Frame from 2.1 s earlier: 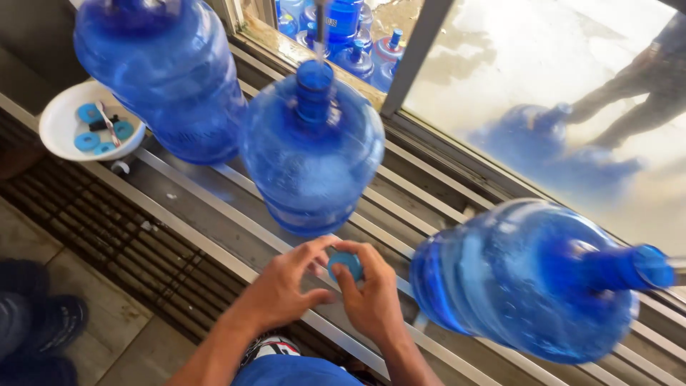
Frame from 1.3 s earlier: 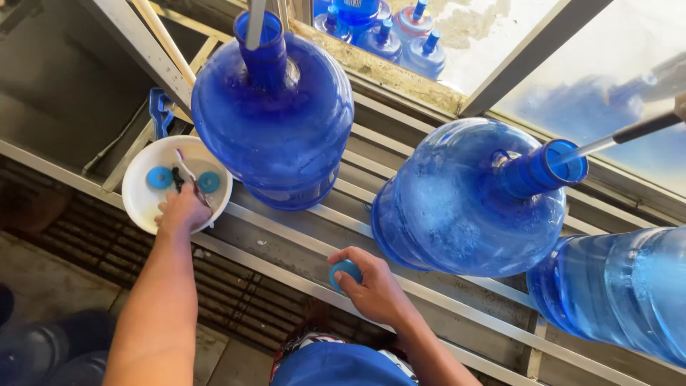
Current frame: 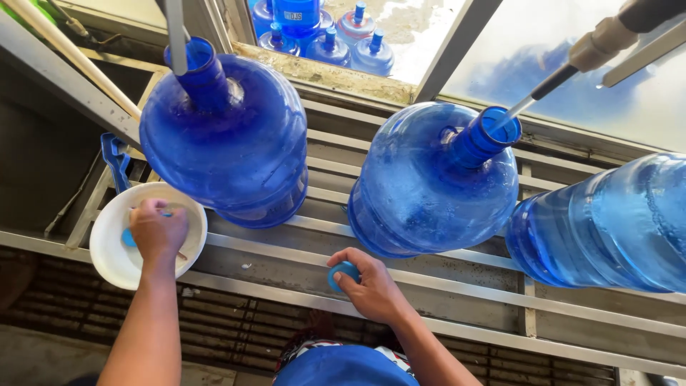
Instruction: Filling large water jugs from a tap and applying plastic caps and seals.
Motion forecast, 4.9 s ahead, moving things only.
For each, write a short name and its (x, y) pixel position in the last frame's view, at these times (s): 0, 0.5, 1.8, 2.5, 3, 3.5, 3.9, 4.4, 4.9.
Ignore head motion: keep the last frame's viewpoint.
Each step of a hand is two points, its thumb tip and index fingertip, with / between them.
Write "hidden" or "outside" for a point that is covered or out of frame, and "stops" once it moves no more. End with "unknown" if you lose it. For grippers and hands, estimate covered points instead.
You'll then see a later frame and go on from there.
light blue plastic cap: (343, 276) (395, 282) outside outside outside outside outside outside outside
bunch of light blue plastic caps: hidden (375, 309) outside outside outside outside outside outside outside
left hand: (181, 213)/(170, 204) (371, 281)/(385, 272) outside outside outside outside outside/(649, 148) outside outside
right hand: (335, 274)/(333, 264) (380, 279)/(384, 279) outside outside outside outside outside outside outside

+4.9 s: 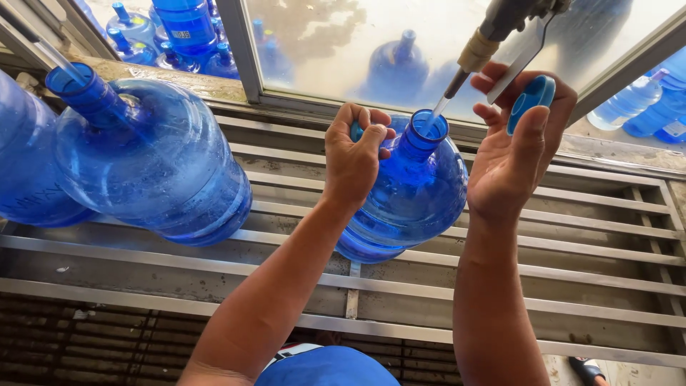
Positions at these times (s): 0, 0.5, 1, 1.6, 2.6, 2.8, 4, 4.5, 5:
large blue water jug: (402, 193) (402, 193) (402, 193) (400, 216) (408, 205) (404, 203) outside outside hidden
light blue plastic cap: (531, 103) (596, 118) (496, 131) (453, 150) (468, 151) (458, 151) hidden hidden hidden
bunch of light blue plastic caps: (357, 132) (368, 133) (375, 137) (420, 136) hidden hidden (492, 273) (333, 274) (124, 274)
metal tap lever: (520, 63) (547, 90) (586, 97) hidden hidden hidden hidden hidden hidden
left hand: (381, 125)/(369, 128) (393, 118)/(381, 124) (404, 121)/(407, 124) (453, 134)/(441, 136) (342, 200)/(353, 202) (331, 202)/(348, 205) (515, 262)/(508, 261) (326, 246)/(341, 242) (122, 256)/(154, 253)
right hand: (540, 118)/(522, 90) (613, 145)/(568, 116) (487, 138)/(497, 110) (471, 127)/(447, 119) (432, 150)/(460, 136) (422, 150)/(448, 133) (603, 248)/(611, 244) (334, 290)/(331, 256) (120, 294)/(127, 252)

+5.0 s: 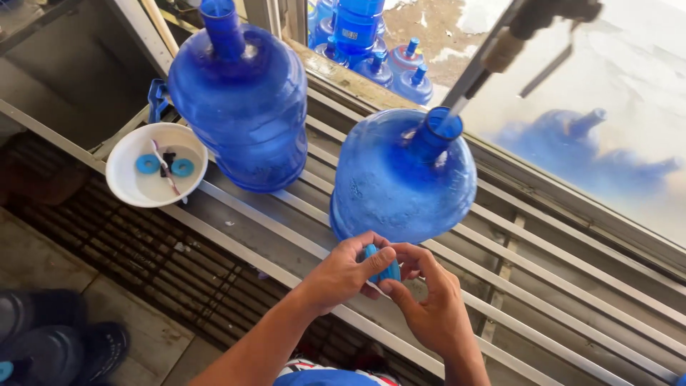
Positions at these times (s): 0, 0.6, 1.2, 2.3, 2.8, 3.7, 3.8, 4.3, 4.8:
bunch of light blue plastic caps: (379, 265) (327, 233) (236, 181) (191, 20) (192, 24) stops
left hand: (390, 250)/(394, 252) (343, 225)/(358, 220) (244, 190)/(258, 179) (207, 28)/(196, 3) (206, 34)/(194, 5) stops
right hand: (380, 284)/(395, 248) (329, 259)/(332, 223) (242, 196)/(255, 165) (237, 41)/(251, 31) outside (236, 40)/(237, 22) (236, 41)/(236, 22) (240, 43)/(236, 24) (260, 37)/(265, 28)

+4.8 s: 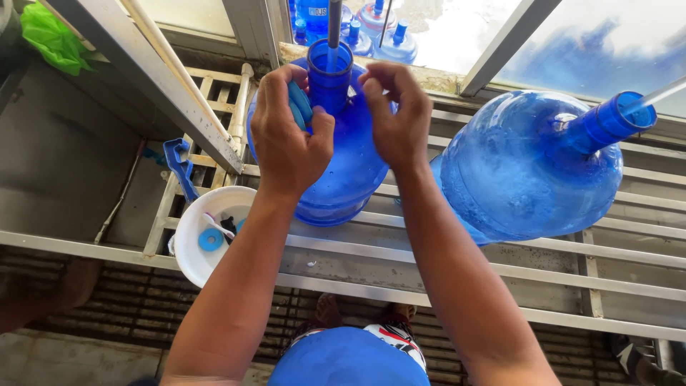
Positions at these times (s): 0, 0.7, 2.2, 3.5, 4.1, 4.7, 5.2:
bunch of light blue plastic caps: (299, 105) (269, 66) (262, 51) (464, 233) (508, 159) (363, 73) (357, 117)
left hand: (318, 108)/(301, 74) (278, 71)/(284, 47) (281, 51)/(265, 30) (494, 230)/(456, 200) (530, 149)/(512, 127) (354, 31)/(364, 23) (335, 68)/(365, 69)
right hand: (365, 83)/(364, 68) (339, 113)/(355, 77) (341, 122)/(361, 85) (615, 133)/(606, 129) (587, 183)/(590, 159) (596, 188)/(596, 162) (594, 186)/(598, 162)

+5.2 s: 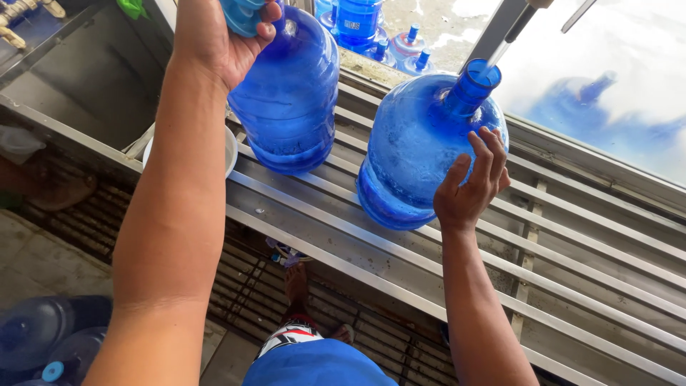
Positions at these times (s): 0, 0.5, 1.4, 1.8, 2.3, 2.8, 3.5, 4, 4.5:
bunch of light blue plastic caps: (244, 15) (224, 23) (427, 95) (426, 122) (426, 127) (425, 123) (425, 126) stops
left hand: outside outside (455, 99)/(429, 68) (450, 125)/(432, 92) (443, 128)/(429, 87) (439, 127)/(427, 82) stops

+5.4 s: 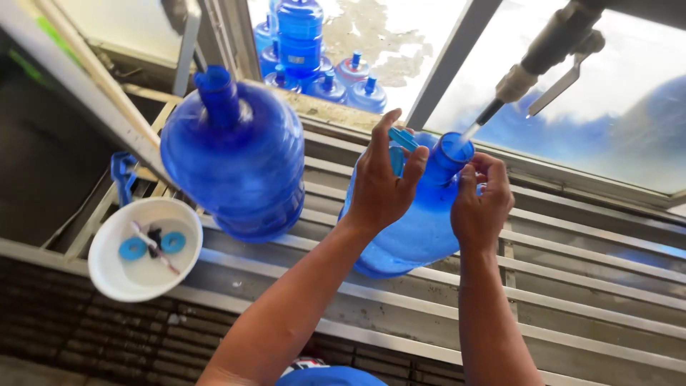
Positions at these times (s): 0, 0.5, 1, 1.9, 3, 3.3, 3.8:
bunch of light blue plastic caps: (400, 148) (409, 131) (407, 141) (403, 149) (402, 150) (399, 150) (395, 153)
left hand: (424, 149)/(396, 109) (430, 137)/(404, 100) (431, 137)/(398, 106) (429, 146)/(399, 118) (428, 149)/(398, 120) (427, 148)/(392, 117) (424, 152)/(383, 127)
right hand: (467, 165)/(470, 159) (442, 164)/(453, 140) (426, 163)/(449, 137) (449, 175)/(439, 141) (455, 176)/(438, 147) (454, 180)/(437, 143) (451, 182)/(442, 139)

